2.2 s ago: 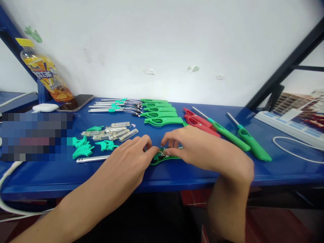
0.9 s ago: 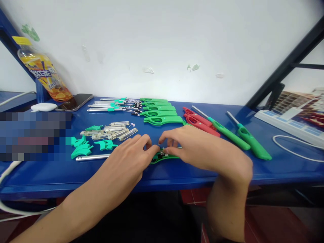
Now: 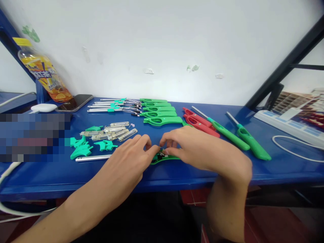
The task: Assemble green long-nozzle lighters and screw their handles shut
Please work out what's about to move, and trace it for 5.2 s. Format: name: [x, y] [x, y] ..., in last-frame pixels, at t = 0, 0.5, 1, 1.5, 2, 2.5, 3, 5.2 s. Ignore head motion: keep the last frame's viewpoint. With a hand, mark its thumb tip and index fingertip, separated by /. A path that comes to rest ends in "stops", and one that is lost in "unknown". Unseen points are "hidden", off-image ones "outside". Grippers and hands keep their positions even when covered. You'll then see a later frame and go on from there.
green long-nozzle lighter body: [158, 157] [159, 157] [158, 158] [160, 158] [159, 158] [161, 158] [163, 156] [151, 158]
green handle cover half: hidden hidden hidden hidden hidden hidden [189, 125] [201, 128]
left hand: [133, 158]/[157, 153] [134, 157]/[157, 153] [140, 156]/[155, 154] [150, 163]/[154, 156] [152, 162]/[155, 157] [154, 161]/[157, 154] [158, 160]/[157, 155] unknown
right hand: [165, 149]/[163, 153] [165, 149]/[163, 153] [165, 150]/[163, 152] [165, 151]/[163, 152] [165, 151]/[162, 151] [163, 149]/[160, 149] [165, 146]/[160, 147] [204, 124]/[205, 130]

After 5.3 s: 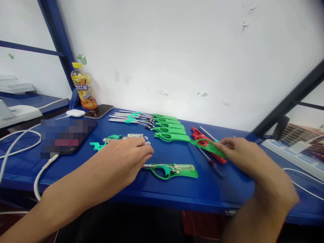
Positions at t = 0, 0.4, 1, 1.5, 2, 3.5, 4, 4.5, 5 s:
green handle cover half: [209, 146] [191, 158] [181, 155] [180, 151] [184, 158] [173, 169] stops
right hand: [215, 143]/[217, 150] [195, 151]/[196, 157] [186, 151]/[187, 155] [186, 147]/[191, 162] [191, 157]/[194, 172] [177, 179]/[173, 168] [177, 177]/[172, 166] [179, 179]/[173, 167] [178, 180]/[174, 168]

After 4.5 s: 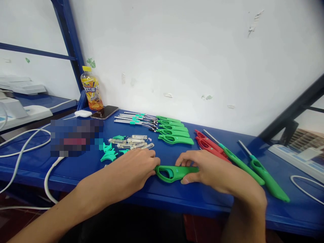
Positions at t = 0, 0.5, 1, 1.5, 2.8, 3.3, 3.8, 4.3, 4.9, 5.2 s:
left hand: [153, 169]/[152, 175] [149, 168]/[152, 175] [143, 168]/[155, 175] [143, 169]/[154, 175] [142, 170]/[153, 177] [141, 170]/[154, 175] [140, 169]/[155, 174] [141, 170]/[156, 173] [145, 171]/[159, 167] [145, 171]/[159, 168]
right hand: [183, 182]/[177, 169] [182, 183]/[178, 171] [182, 182]/[178, 172] [181, 180]/[178, 171] [181, 178]/[180, 171] [180, 179]/[179, 170] [180, 179]/[179, 171] [179, 178]/[179, 170] stops

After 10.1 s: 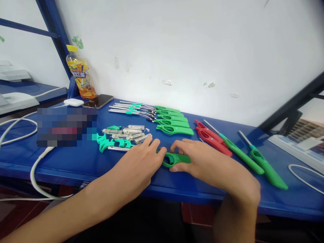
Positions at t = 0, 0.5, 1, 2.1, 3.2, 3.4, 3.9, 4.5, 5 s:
green long-nozzle lighter body: [168, 162] [168, 162] [168, 162] [168, 162] [165, 152] [165, 152] [164, 151] [164, 155] [168, 156]
left hand: [147, 162]/[162, 154] [148, 163]/[161, 154] [148, 163]/[162, 153] [146, 165]/[160, 156] [133, 155]/[157, 151] [137, 153]/[161, 150] [140, 153]/[160, 152] [156, 158]/[162, 157] [158, 153]/[159, 160]
right hand: [172, 168]/[172, 157] [172, 168]/[172, 156] [171, 167]/[171, 155] [172, 168]/[173, 157] [168, 161]/[173, 159] [169, 162]/[175, 160] [169, 160]/[177, 160] [169, 161]/[177, 161] [168, 163]/[172, 162]

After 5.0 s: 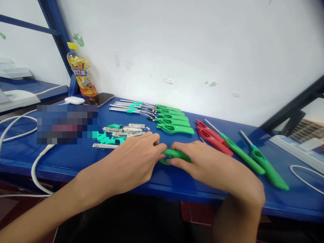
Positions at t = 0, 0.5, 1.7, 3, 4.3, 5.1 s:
green long-nozzle lighter body: [168, 155] [168, 155] [169, 154] [170, 164] [175, 163] [175, 163]
left hand: [158, 152]/[159, 159] [151, 152]/[160, 157] [161, 162]/[164, 154] [168, 172]/[162, 167] [176, 170]/[172, 154] [176, 170]/[171, 155]
right hand: [168, 161]/[172, 161] [169, 160]/[172, 162] [168, 159]/[176, 163] [168, 162]/[173, 164] [174, 158]/[178, 161] [174, 158]/[178, 161]

